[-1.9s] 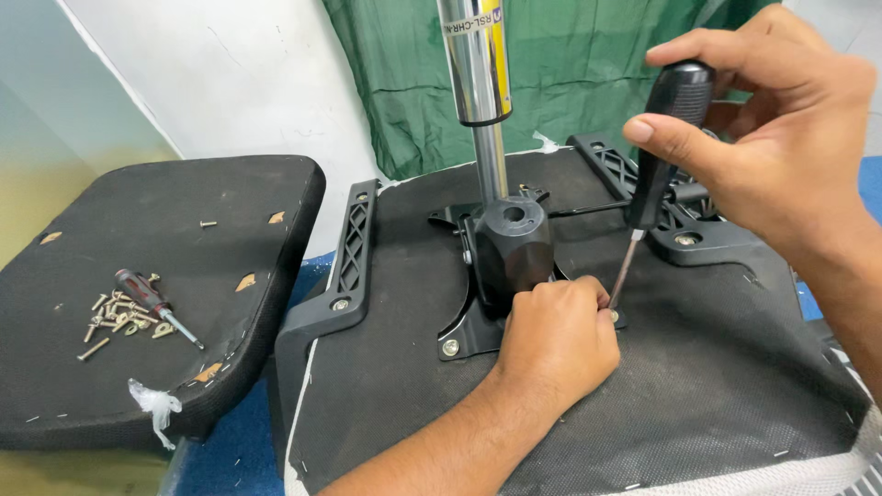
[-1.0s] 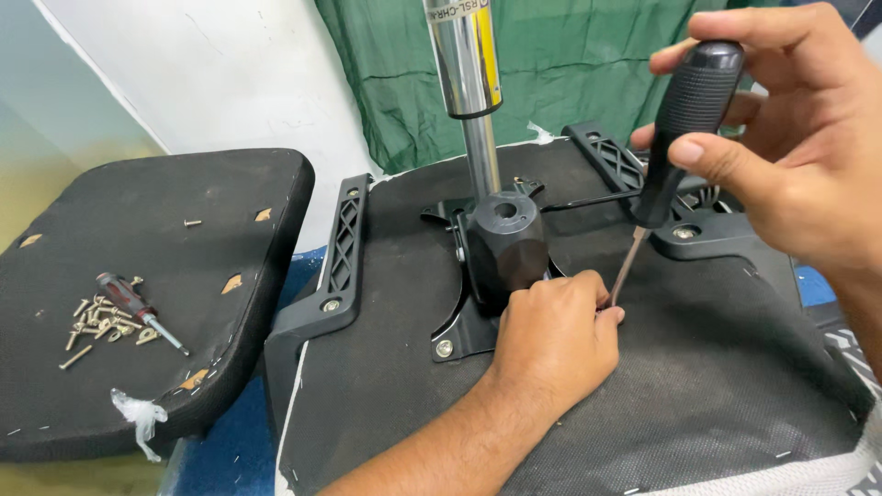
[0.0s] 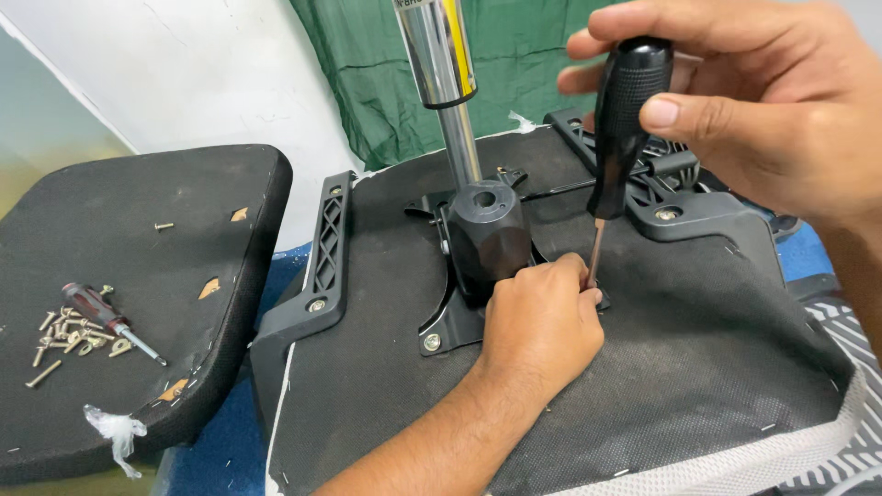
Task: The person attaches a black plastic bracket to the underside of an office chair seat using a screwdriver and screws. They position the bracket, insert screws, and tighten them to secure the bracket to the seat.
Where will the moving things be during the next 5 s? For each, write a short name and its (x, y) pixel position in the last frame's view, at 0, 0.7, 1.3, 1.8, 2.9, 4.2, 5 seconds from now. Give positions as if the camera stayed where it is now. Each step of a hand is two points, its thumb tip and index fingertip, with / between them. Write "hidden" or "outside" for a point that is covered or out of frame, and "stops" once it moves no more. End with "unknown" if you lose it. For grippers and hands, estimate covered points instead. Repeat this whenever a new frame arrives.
left hand: (597, 293)/(581, 290) (593, 300)/(576, 273) (581, 292)/(572, 276) (582, 296)/(580, 286) (584, 290)/(571, 293) (586, 300)/(577, 291) (597, 307)/(591, 289)
right hand: (642, 119)/(622, 34) (641, 112)/(631, 25) (623, 113)/(626, 46) (604, 131)/(614, 60) (626, 90)/(643, 50) (615, 119)/(601, 66) (623, 110)/(619, 43)

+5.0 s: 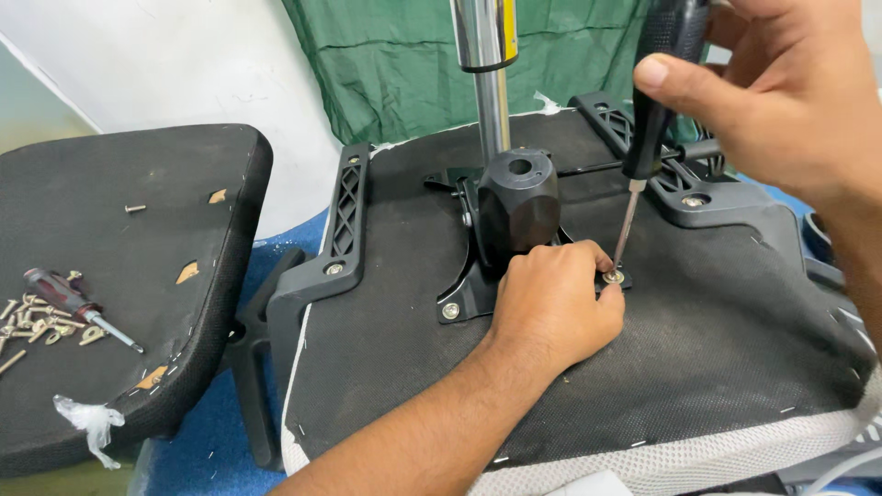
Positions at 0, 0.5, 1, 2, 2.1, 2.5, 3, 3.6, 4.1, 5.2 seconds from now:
black-handled screwdriver: (653, 124) (677, 134) (668, 127) (411, 182) (275, 211) outside outside outside (47, 343) (47, 343)
office chair seat with armrests and metal mechanism: (554, 281) (554, 281) (554, 281) (554, 281) (554, 281) (554, 281) (554, 281) (548, 290) (607, 301) (610, 298)
left hand: (612, 287)/(604, 271) (617, 298)/(608, 276) (629, 283)/(610, 262) (332, 303)/(326, 303) (260, 315)/(263, 323) outside outside (358, 154)/(357, 172) (360, 193)/(363, 204) (427, 139)/(410, 180)
right hand: (656, 83)/(653, 14) (674, 68)/(685, 24) (661, 64)/(690, 19) (560, 162)/(530, 153) (558, 163)/(527, 154) (547, 167)/(515, 154) (549, 166)/(519, 153) (634, 180)/(682, 110) (768, 343)/(780, 304) (866, 367)/(861, 364)

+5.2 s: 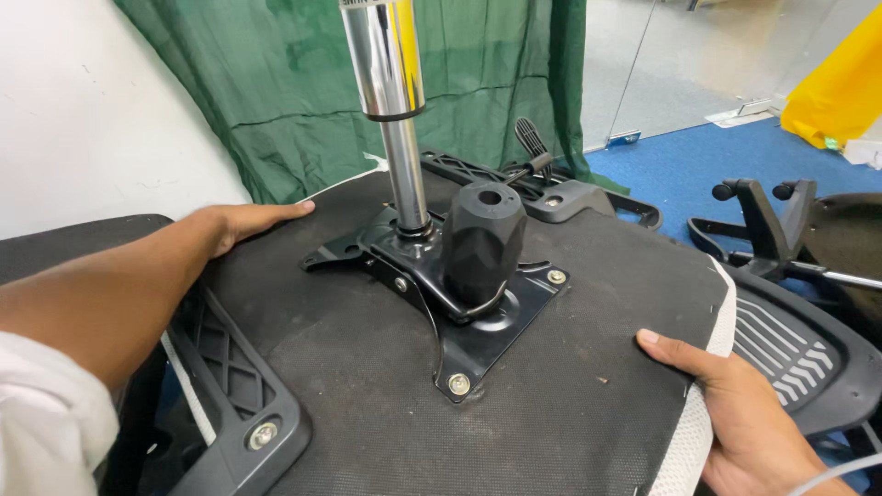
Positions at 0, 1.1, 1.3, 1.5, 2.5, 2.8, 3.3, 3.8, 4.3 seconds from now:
office chair seat with armrests and metal mechanism: (462, 324) (486, 247) (475, 222) (468, 211) (418, 248) (428, 252) (404, 267) (400, 290) (405, 291)
left hand: (309, 205)/(306, 243) (249, 221)/(247, 257) (243, 256)/(263, 280) (218, 300)/(248, 329) (352, 456)/(330, 433) outside (221, 205)/(201, 231) (225, 274)/(169, 305) (238, 291)/(186, 316)
right hand: (652, 346)/(666, 344) (593, 142)/(585, 155) (572, 104)/(567, 119) (553, 76)/(550, 92) (419, 104)/(431, 106) (395, 127)/(407, 122) (377, 142)/(388, 130) (423, 144)/(430, 111) (503, 161)/(507, 136)

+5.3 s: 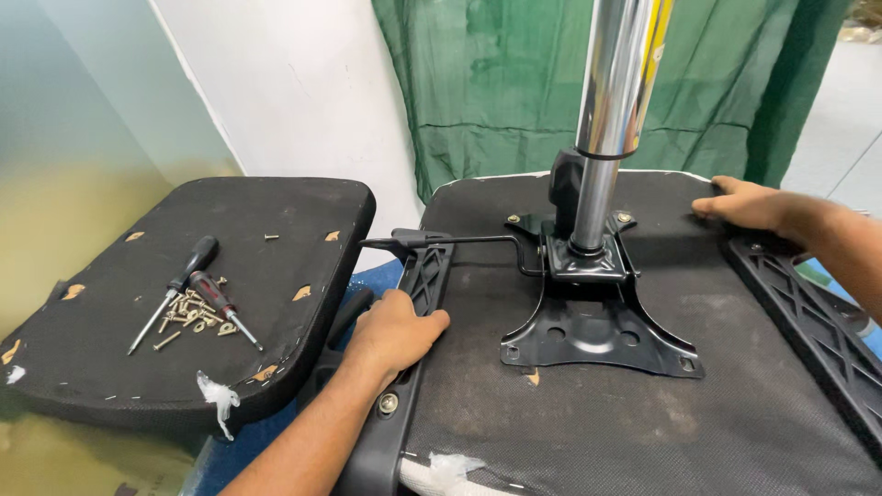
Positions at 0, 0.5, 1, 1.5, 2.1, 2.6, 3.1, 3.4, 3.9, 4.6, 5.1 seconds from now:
red and black screwdriver: (220, 304) (220, 304) (220, 304) (220, 304) (220, 304) (220, 304) (220, 304) (220, 304) (212, 307) (381, 241) (557, 183)
office chair seat with armrests and metal mechanism: (606, 324) (606, 328) (597, 335) (585, 335) stops
metal screw with washer: hidden hidden hidden hidden hidden hidden (156, 276) (180, 280) hidden hidden (493, 311)
left hand: (443, 318)/(405, 315) (447, 320)/(397, 304) (448, 320)/(393, 310) (349, 279)/(355, 302) (181, 323)/(173, 308) (161, 323)/(160, 317) (149, 267)/(154, 267) (177, 284)/(171, 275) (205, 287)/(184, 285) (392, 198)/(379, 179) (502, 343)/(506, 313)
right hand: (699, 213)/(717, 186) (705, 233)/(716, 215) (442, 306)/(432, 310) (402, 278)/(395, 279) (409, 286)/(403, 283) (411, 286)/(405, 284) (410, 287)/(403, 285) (410, 286)/(403, 285) (406, 279)/(396, 279) (405, 160)/(391, 160) (455, 141)/(462, 148)

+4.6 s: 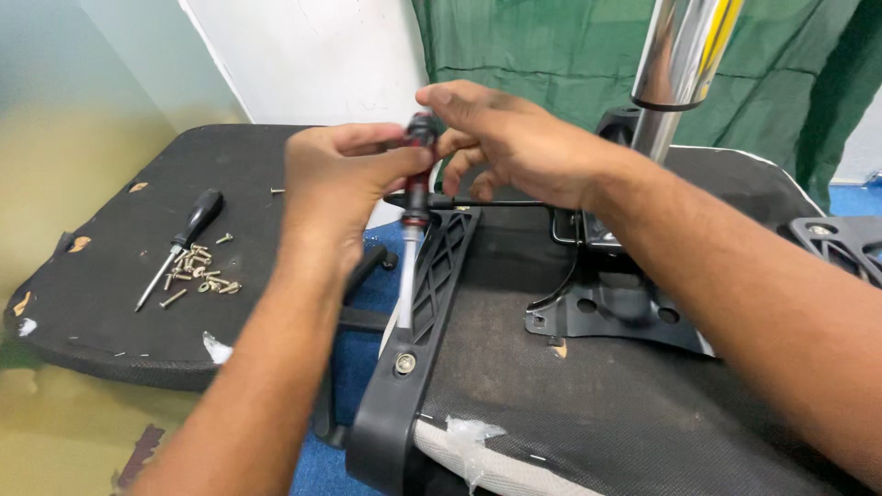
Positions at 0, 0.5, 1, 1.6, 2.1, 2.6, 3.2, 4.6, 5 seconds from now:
red and black screwdriver: (416, 207) (625, 142) (635, 147) (644, 134) (724, 101) (700, 113) (650, 129) (577, 188) (580, 189)
metal screw with washer: hidden (526, 281) (532, 281) (528, 287) (527, 260) (542, 308) (542, 311) (547, 305) (547, 304)
left hand: (421, 156)/(407, 135) (534, 315)/(539, 284) (540, 304)/(543, 283) (533, 309)/(540, 293) (528, 268)/(542, 256) (536, 293)/(548, 306) (542, 299)/(542, 290) (553, 320)/(548, 314) (553, 319)/(548, 314)
right hand: (438, 111)/(420, 112) (498, 90)/(504, 98) (501, 102)/(503, 107) (520, 74)/(508, 83) outside/(618, 35) (569, 11)/(551, 37) (538, 12)/(509, 38) (587, 51)/(573, 97) (588, 62)/(570, 108)

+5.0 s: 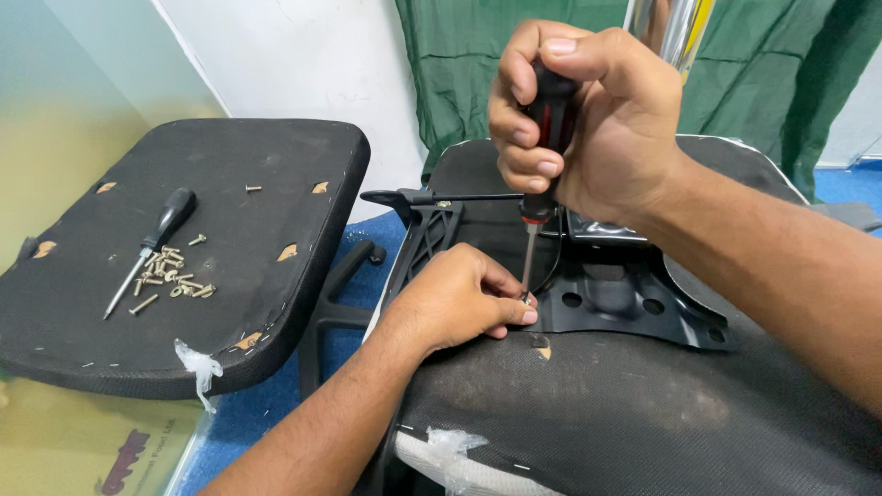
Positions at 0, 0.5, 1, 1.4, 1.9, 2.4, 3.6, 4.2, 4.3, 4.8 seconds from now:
black-handled screwdriver: (153, 242) (153, 242) (153, 242) (153, 242) (153, 242) (153, 242) (153, 242) (171, 229) (175, 228) (198, 168)
red and black screwdriver: (542, 186) (515, 175) (531, 170) (520, 170) (516, 173) (528, 159) (109, 253) (168, 224) (168, 224) hidden
left hand: (533, 317)/(529, 311) (529, 318)/(525, 311) (527, 316)/(521, 314) (528, 318)/(519, 315) (527, 320)/(521, 311) (502, 271)/(517, 222) (107, 280)/(81, 272) (171, 261)/(169, 245) (171, 252)/(167, 239) (205, 200)/(217, 199)
right hand: (550, 46)/(535, 97) (524, 91)/(457, 64) (541, 107)/(490, 45) (509, 124)/(481, 45) (504, 131)/(486, 43) (521, 79)/(513, 27) (468, 153)/(453, 149) (459, 183)/(443, 176) (459, 188)/(445, 182) (470, 177)/(452, 169)

